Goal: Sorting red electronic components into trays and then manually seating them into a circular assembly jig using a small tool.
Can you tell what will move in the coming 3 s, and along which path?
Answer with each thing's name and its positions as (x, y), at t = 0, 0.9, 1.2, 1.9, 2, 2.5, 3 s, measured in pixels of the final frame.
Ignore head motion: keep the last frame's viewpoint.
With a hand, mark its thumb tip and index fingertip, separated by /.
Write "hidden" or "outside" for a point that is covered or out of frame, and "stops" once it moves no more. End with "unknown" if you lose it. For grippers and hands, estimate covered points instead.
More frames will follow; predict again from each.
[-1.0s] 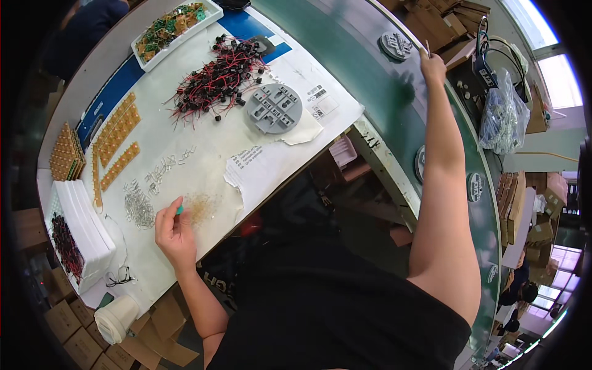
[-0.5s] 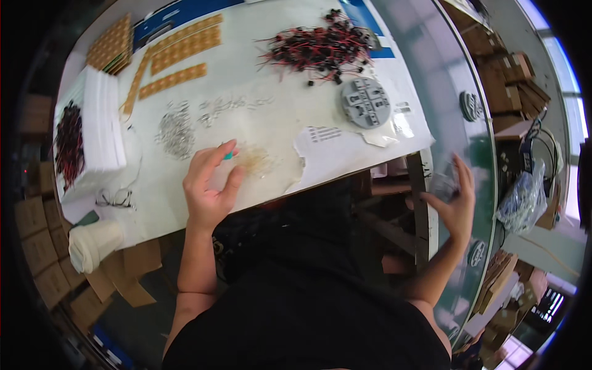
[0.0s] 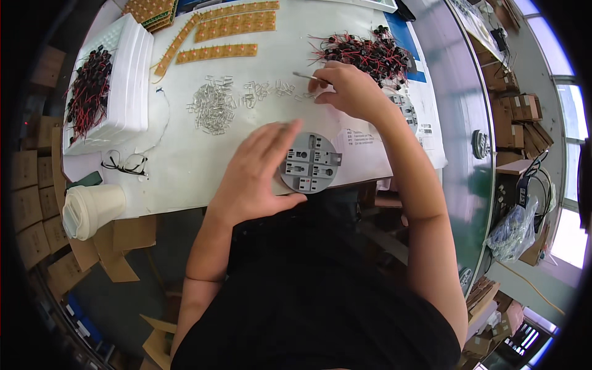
grey circular assembly jig: (310, 163) (305, 146) (307, 146) (303, 147) (300, 149) (292, 150) (293, 155)
metal tweezers: (312, 78) (320, 97) (316, 100) (317, 140) (318, 149) (313, 164) (313, 165)
left hand: (297, 186)/(300, 121) (304, 177)/(293, 117) (305, 175)/(293, 116) (302, 176)/(294, 113) (301, 178)/(292, 114) (292, 141)/(282, 107) (306, 136)/(309, 123)
right hand: (320, 100)/(314, 85) (315, 117)/(322, 118) (315, 116)/(322, 117) (320, 145)/(308, 123) (319, 152)/(307, 128) (321, 152)/(317, 136) (322, 153)/(320, 140)

